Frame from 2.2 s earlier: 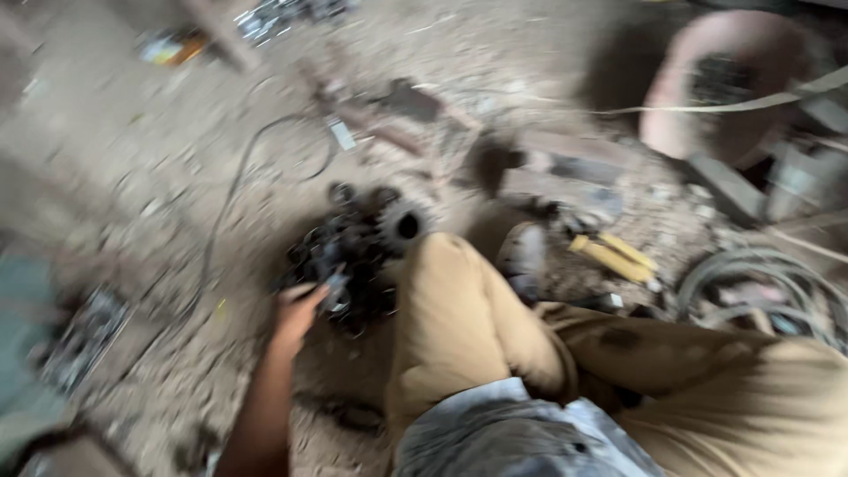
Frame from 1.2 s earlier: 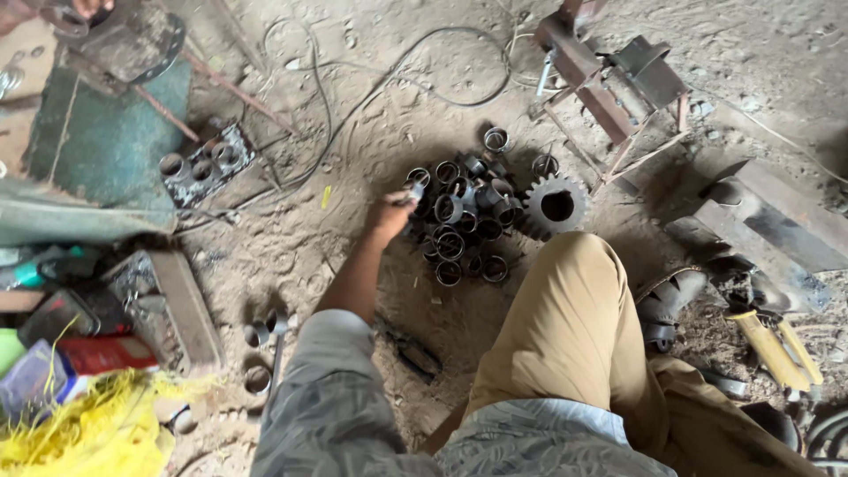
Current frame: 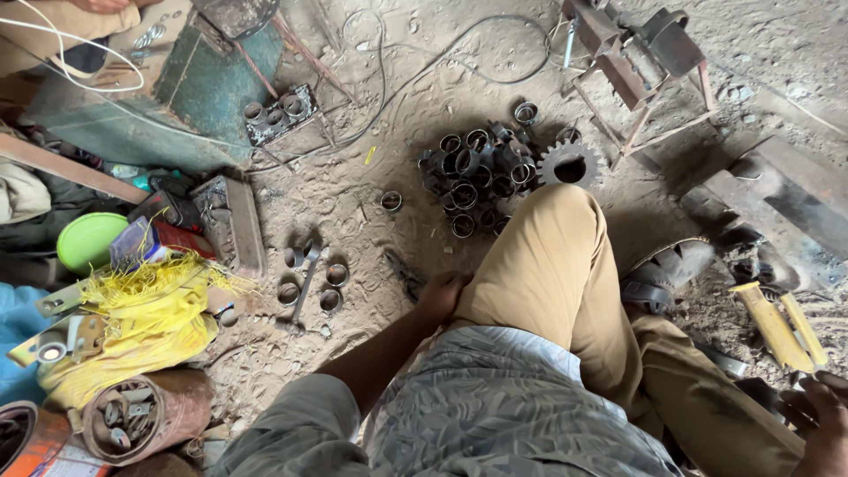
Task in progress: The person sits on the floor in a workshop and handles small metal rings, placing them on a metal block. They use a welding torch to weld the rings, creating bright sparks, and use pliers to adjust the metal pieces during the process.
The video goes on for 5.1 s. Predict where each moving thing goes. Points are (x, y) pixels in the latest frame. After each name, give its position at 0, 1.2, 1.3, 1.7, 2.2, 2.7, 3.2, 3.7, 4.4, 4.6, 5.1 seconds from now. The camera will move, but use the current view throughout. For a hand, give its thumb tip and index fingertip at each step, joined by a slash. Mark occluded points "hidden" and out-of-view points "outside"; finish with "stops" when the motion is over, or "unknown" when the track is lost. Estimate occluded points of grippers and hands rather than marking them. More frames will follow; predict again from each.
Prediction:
metal ring clamp with bolt: (391, 201) (389, 201) (390, 201) (382, 199) (414, 156) (688, 275) (705, 320) (702, 326) (685, 322) stops
left hand: (467, 275)/(472, 280) (397, 212)/(394, 205) (396, 212)/(394, 206) (392, 204)/(385, 203) (410, 168)/(411, 162) (659, 283)/(666, 280) (672, 326)/(685, 325) (664, 309)/(686, 285) (661, 304)/(663, 301) (660, 299)/(662, 299) (657, 309)/(666, 305)

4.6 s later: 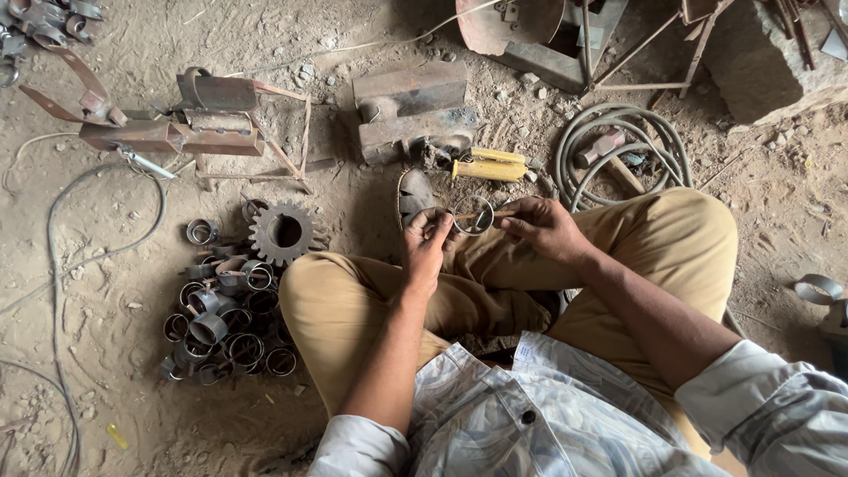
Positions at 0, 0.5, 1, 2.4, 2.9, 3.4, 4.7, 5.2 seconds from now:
left hand: (449, 216)/(449, 214) (455, 222)/(455, 213) (453, 223)/(454, 217) (456, 224)/(456, 216) (463, 226)/(457, 209) (486, 240)/(469, 203) (488, 244)/(458, 190) (479, 236)/(466, 207)

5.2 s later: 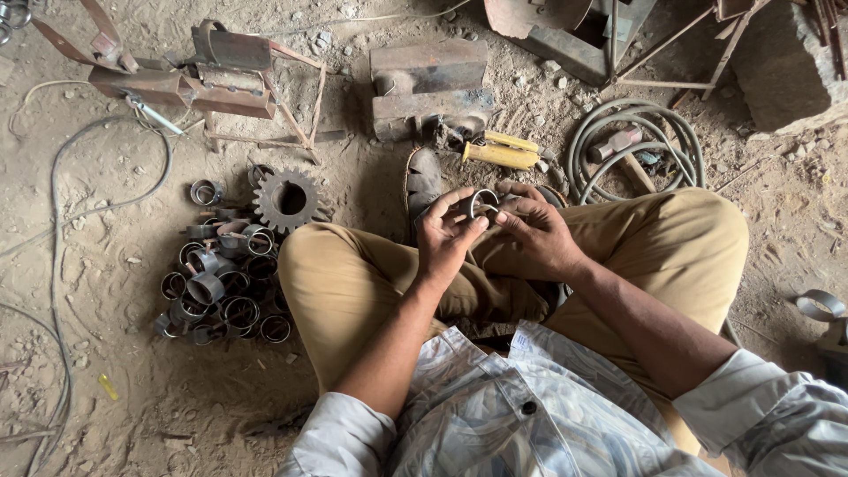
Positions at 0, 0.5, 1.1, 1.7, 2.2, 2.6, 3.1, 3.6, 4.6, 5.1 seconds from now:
right hand: (494, 216)/(488, 216) (493, 225)/(497, 213) (491, 213)/(489, 215) (496, 225)/(497, 213) (494, 222)/(498, 213) (492, 227)/(497, 217) (490, 227)/(496, 216) (489, 225)/(488, 211) (503, 228)/(502, 206) (501, 237)/(497, 219)

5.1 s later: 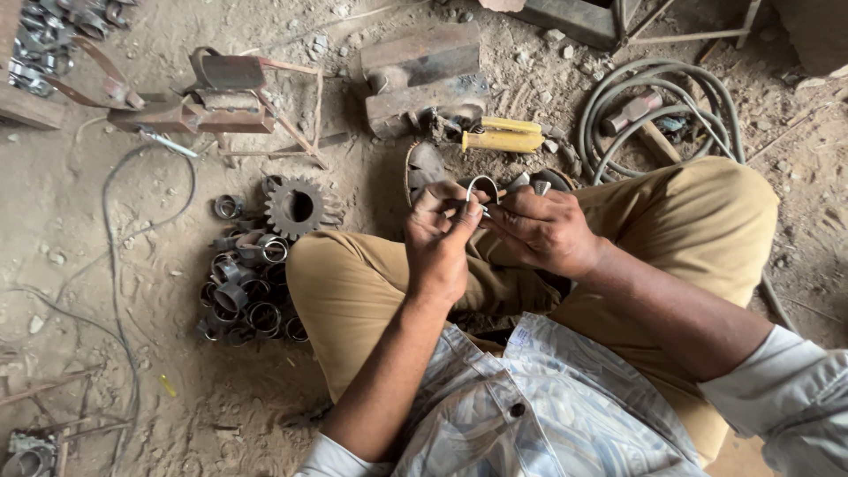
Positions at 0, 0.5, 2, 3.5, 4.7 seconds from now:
metal ring clamp with bolt: (482, 196) (485, 185) (493, 179) (490, 185) (474, 181)
left hand: (475, 203)/(464, 194) (475, 198)/(457, 195) (477, 198)/(462, 183) (477, 193)/(470, 178) (473, 197)/(454, 158)
right hand: (499, 230)/(490, 214) (498, 217)/(497, 201) (496, 227)/(502, 210) (503, 178)/(507, 175) (488, 192)/(494, 186)

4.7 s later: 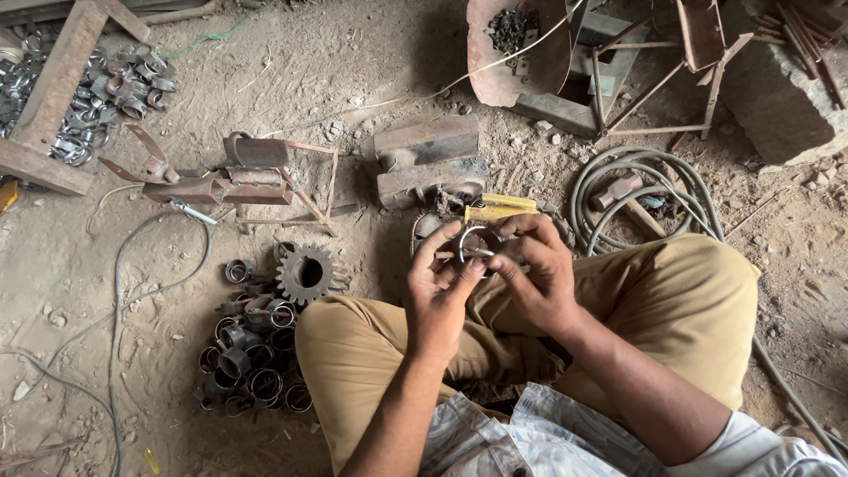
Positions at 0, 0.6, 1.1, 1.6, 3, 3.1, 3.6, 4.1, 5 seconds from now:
metal ring clamp with bolt: (478, 249) (488, 251) (496, 251) (495, 248) (482, 260) (481, 260) (486, 262) (484, 265) (484, 269)
left hand: (479, 264)/(460, 228) (496, 278)/(484, 242) (505, 277)/(492, 242) (500, 276)/(489, 240) (472, 255)/(474, 248) (471, 256)/(475, 251) (503, 279)/(480, 265) (504, 281)/(482, 265) (506, 283)/(483, 273)
right hand: (493, 259)/(498, 254) (500, 249)/(508, 244) (508, 244)/(517, 244) (502, 250)/(508, 248) (496, 255)/(492, 250) (493, 258)/(491, 255) (502, 256)/(494, 256) (494, 260)/(497, 260) (497, 259)/(497, 262)

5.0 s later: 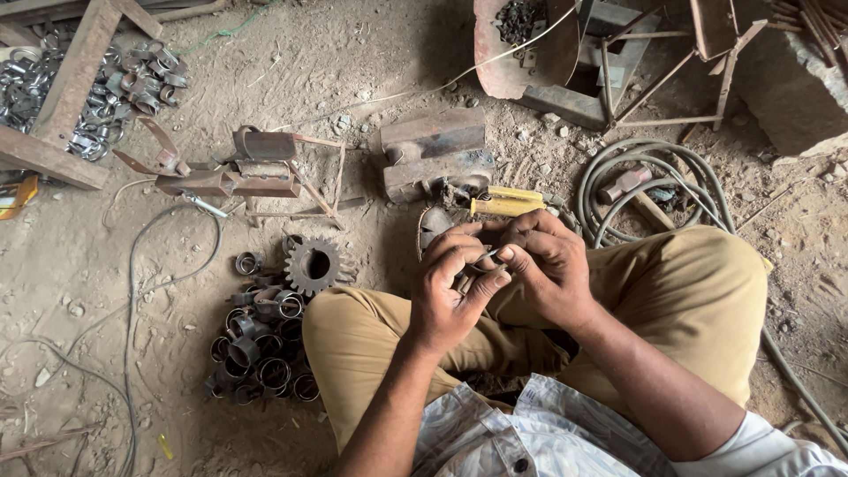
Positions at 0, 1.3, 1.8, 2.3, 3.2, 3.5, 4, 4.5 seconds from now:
metal ring clamp with bolt: (488, 260) (486, 267) (491, 268) (492, 264) (470, 255) (477, 260) (481, 271) (493, 288)
left hand: (509, 274)/(486, 264) (479, 255)/(477, 247) (486, 257)/(486, 253) (475, 260)/(459, 228) (461, 266)/(458, 240) (467, 268)/(464, 242) (468, 273)/(475, 251) (480, 287)/(488, 266)
right hand: (502, 250)/(502, 253) (497, 259)/(497, 260) (504, 254)/(499, 252) (502, 251)/(497, 249) (508, 243)/(507, 235) (504, 246)/(505, 223) (493, 293)/(485, 232) (498, 311)/(480, 261)

